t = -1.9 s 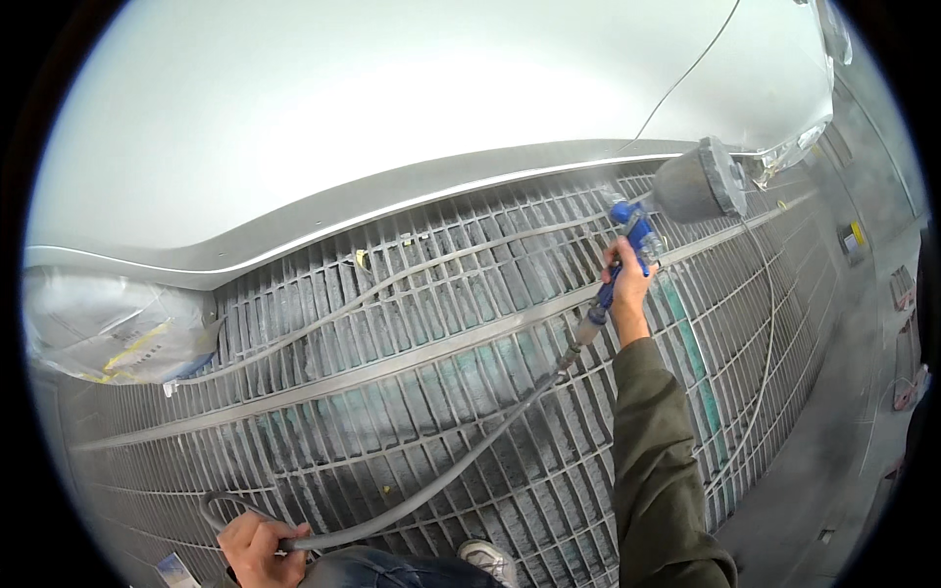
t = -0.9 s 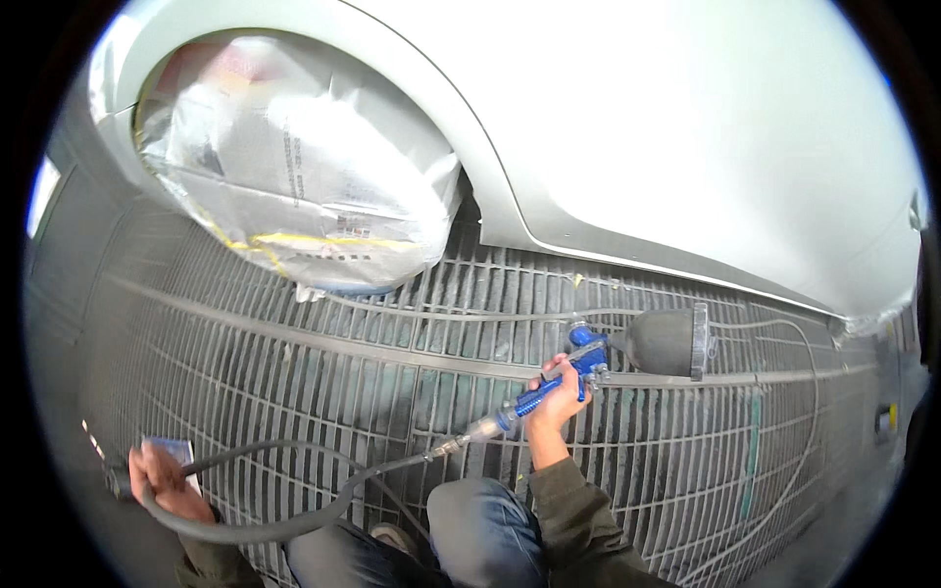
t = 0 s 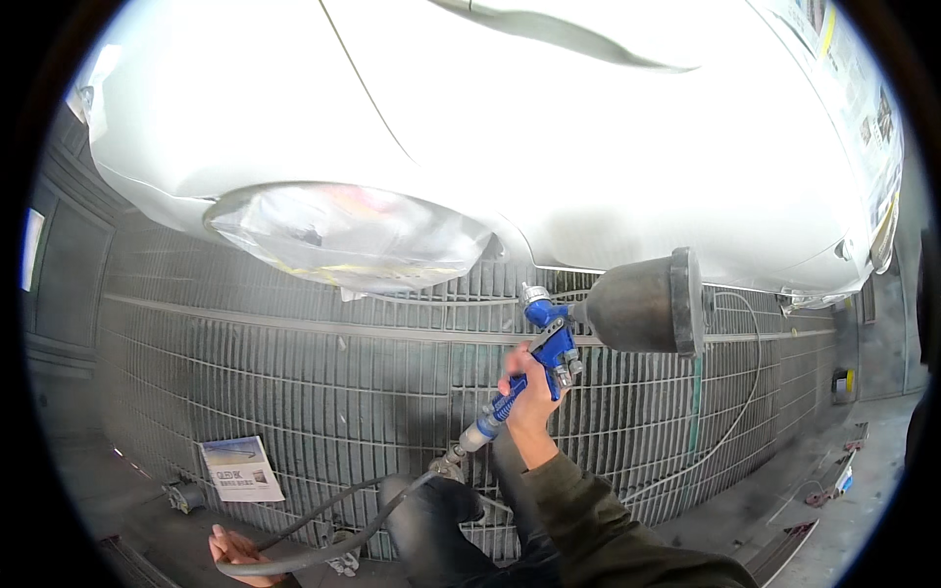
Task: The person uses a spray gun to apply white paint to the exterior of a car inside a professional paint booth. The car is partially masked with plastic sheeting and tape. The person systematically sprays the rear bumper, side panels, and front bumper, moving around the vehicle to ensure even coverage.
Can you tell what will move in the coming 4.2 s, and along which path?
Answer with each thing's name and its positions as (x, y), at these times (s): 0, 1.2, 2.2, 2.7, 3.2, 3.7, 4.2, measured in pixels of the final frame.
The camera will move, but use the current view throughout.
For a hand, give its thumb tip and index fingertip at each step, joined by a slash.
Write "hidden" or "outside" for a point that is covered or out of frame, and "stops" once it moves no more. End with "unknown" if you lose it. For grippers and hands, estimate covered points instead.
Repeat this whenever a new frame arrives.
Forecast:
blue spray gun with gray cup: (557, 332) (734, 390) (739, 328) (761, 321) (791, 328) (832, 362) (881, 341)
gray air hose: (332, 553) (551, 504) (696, 414) (704, 391) (730, 384) (788, 389) (808, 505)
left hand: (207, 529)/(225, 545) (467, 468)/(448, 454) (719, 391)/(720, 398) (741, 368)/(738, 374) (762, 356)/(759, 359) (805, 396)/(799, 406) (794, 514)/(778, 544)
right hand: (523, 356)/(524, 350) (728, 398)/(729, 387) (738, 338)/(735, 329) (760, 328)/(758, 325) (788, 331)/(786, 328) (832, 365)/(827, 361) (878, 357)/(874, 341)

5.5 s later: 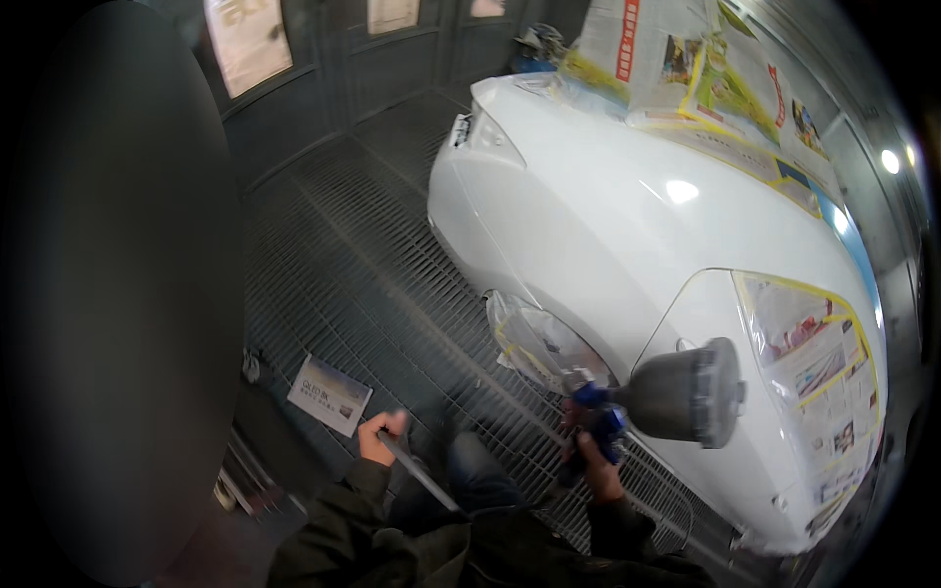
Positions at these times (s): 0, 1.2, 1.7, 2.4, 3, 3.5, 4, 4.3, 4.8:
blue spray gun with gray cup: (604, 413) (457, 340) (424, 223) (414, 149) (456, 50) (478, 34) (429, 81) (395, 166) (405, 267)
gray air hose: (448, 503) (317, 197) (284, 174) (292, 157) (297, 144) (301, 132) (299, 136) (298, 154) (287, 216)
left hand: (401, 415)/(396, 431) (363, 91)/(355, 107) (315, 99)/(303, 111) unknown
right hand: (584, 433)/(578, 410) (440, 320)/(455, 325) (407, 217)/(416, 223) (397, 150)/(404, 155) (439, 53)/(444, 62) (460, 36)/(467, 45) (408, 77)/(432, 87) (381, 156)/(388, 165) (392, 254)/(398, 259)

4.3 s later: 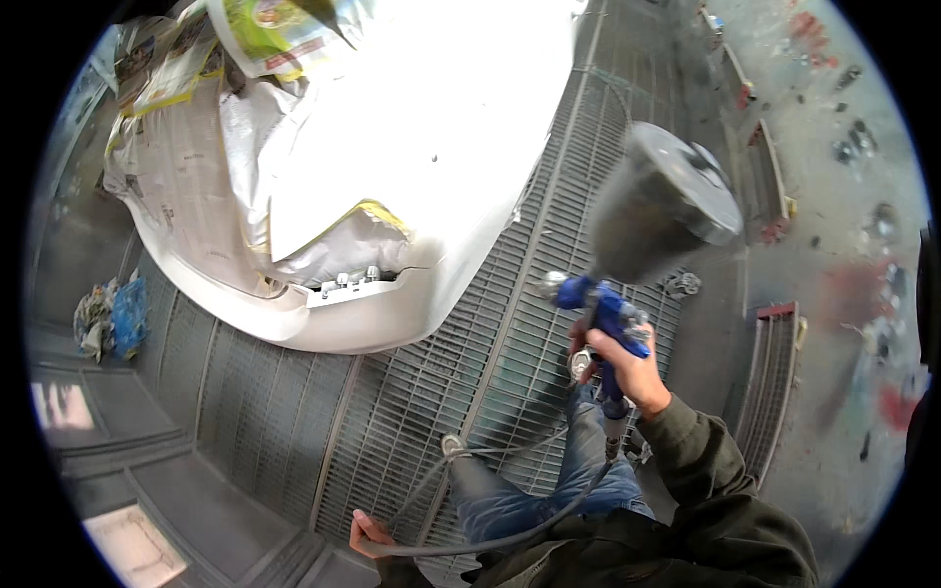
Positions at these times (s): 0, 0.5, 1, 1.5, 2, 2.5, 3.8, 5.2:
blue spray gun with gray cup: (600, 298) (641, 252) (565, 274) (600, 71) (643, 6) (578, 117) (560, 189) (533, 289)
gray air hose: (507, 542) (577, 489) (610, 424) (663, 316) (668, 260) (672, 312) (610, 397) (536, 489)
left hand: (353, 513)/(371, 537) (457, 540)/(471, 546) (449, 477)/(456, 496) (507, 397)/(508, 409) (537, 385)/(531, 389) (532, 416)/(525, 416) (529, 516)/(521, 521) (456, 555)/(456, 552)
right hand: (591, 336)/(580, 325) (638, 273)/(631, 270) (582, 304)/(558, 276) (620, 96)/(610, 94) (650, 26)/(644, 21) (620, 133)/(582, 125) (581, 213)/(573, 207) (540, 319)/(534, 314)

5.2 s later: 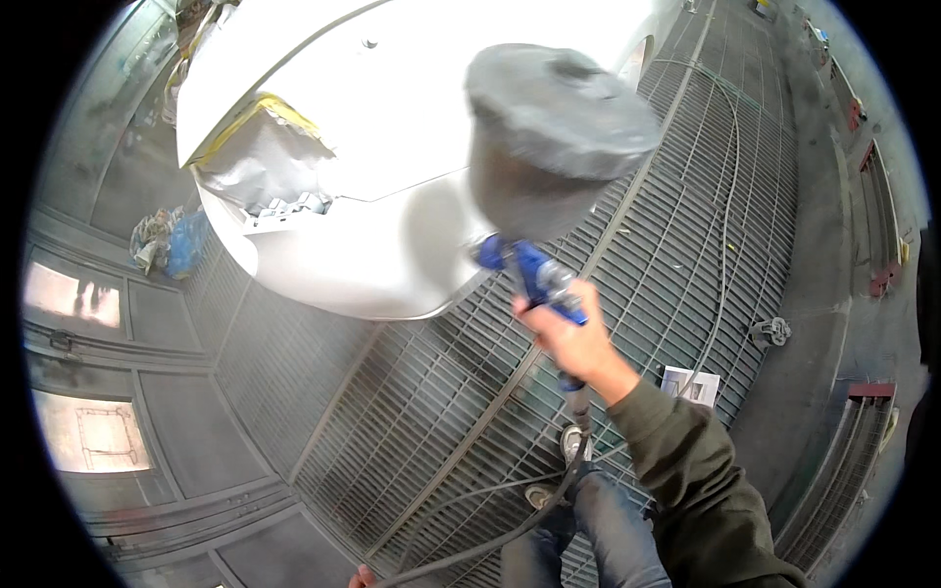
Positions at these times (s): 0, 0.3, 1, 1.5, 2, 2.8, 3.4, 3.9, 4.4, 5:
blue spray gun with gray cup: (525, 259) (653, 174) (517, 312) (523, 333) (594, 265) (575, 286) (550, 295) (466, 362) (490, 372) (432, 374)
gray air hose: (500, 541) (518, 473) (482, 479) (485, 460) (503, 434) (499, 442) (482, 445) (436, 479) (358, 500) (371, 471)
left hand: (362, 574)/(368, 570) (393, 519)/(402, 535) (370, 474)/(376, 493) (390, 462)/(395, 479) (416, 458)/(417, 476) (433, 453)/(432, 473) (427, 463)/(425, 480) (377, 479)/(379, 494) (301, 495)/(302, 512) (327, 467)/(320, 481)
right hand: (527, 311)/(519, 301) (639, 210)/(638, 209) (516, 349)/(509, 343) (522, 364)/(515, 357) (583, 288)/(580, 287) (561, 307)/(557, 302) (540, 305)/(534, 308) (461, 383)/(452, 364) (479, 383)/(478, 384) (421, 388)/(422, 380)

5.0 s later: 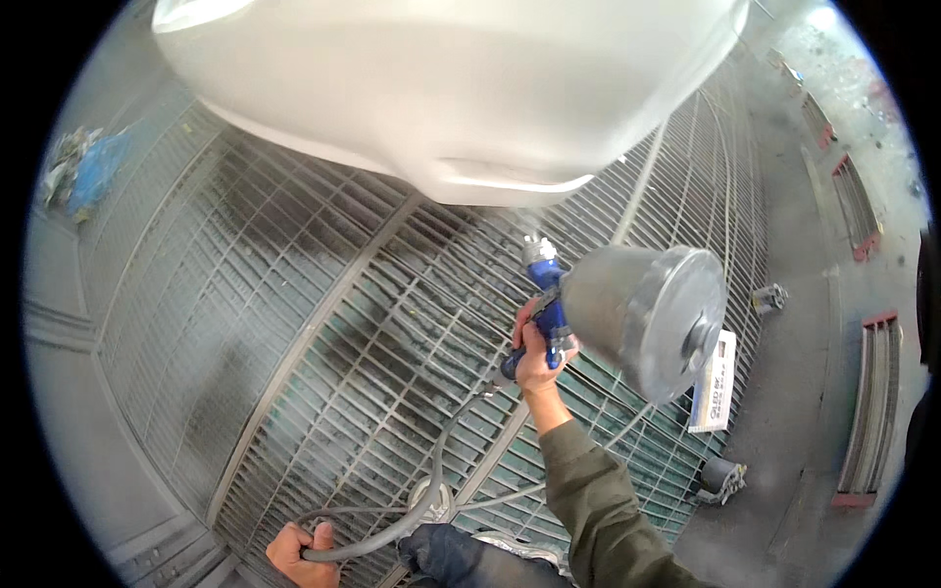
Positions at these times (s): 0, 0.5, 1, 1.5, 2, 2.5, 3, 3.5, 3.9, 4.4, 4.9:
blue spray gun with gray cup: (554, 298) (600, 290) (663, 271) (689, 234) (766, 63) hidden hidden hidden hidden hidden hidden
gray air hose: (416, 513) (423, 536) (432, 567) outside outside outside outside outside outside hidden hidden
left hand: (318, 522)/(306, 551) (249, 532)/(258, 565) (255, 547)/(266, 580) (236, 535)/(256, 567) (220, 532)/(229, 552) (242, 554)/(249, 571) (332, 586)/outside (280, 574)/outside (201, 546)/(209, 555) unknown
right hand: (528, 327)/(527, 314) (567, 338)/(566, 324) (633, 331)/(628, 315) (660, 330)/(653, 298) (783, 145)/(750, 124) unknown

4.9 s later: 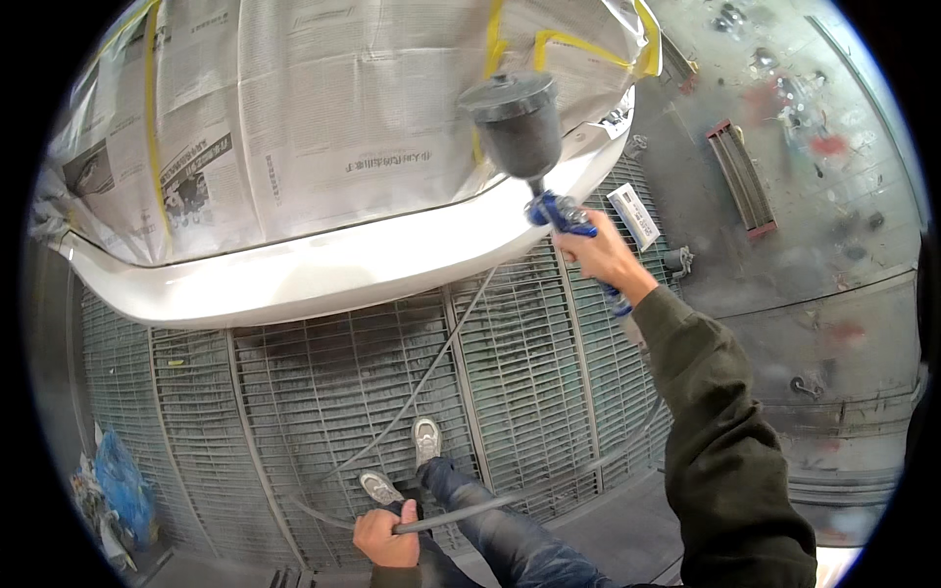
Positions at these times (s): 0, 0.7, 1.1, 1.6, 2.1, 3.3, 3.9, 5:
blue spray gun with gray cup: (551, 209) (528, 224) (327, 273) (90, 281) (130, 319) (653, 251) (370, 357) (468, 349)
gray air hose: (544, 488) (457, 508) (285, 539) (194, 548) (244, 564) (456, 466) (321, 517) (388, 450)
left hand: (411, 507)/(396, 530) (300, 516)/(294, 539) (181, 536)/(190, 557) (175, 587)/outside (179, 578)/(189, 581) (381, 520)/(367, 525) (222, 508)/(219, 524) (305, 443)/(297, 455)
right hand: (556, 239)/(553, 222) (521, 257)/(524, 249) (307, 308)/(329, 306) (90, 306)/(91, 313) (129, 345)/(136, 340) (625, 265)/(638, 251) (358, 383)/(376, 353) (456, 366)/(460, 360)

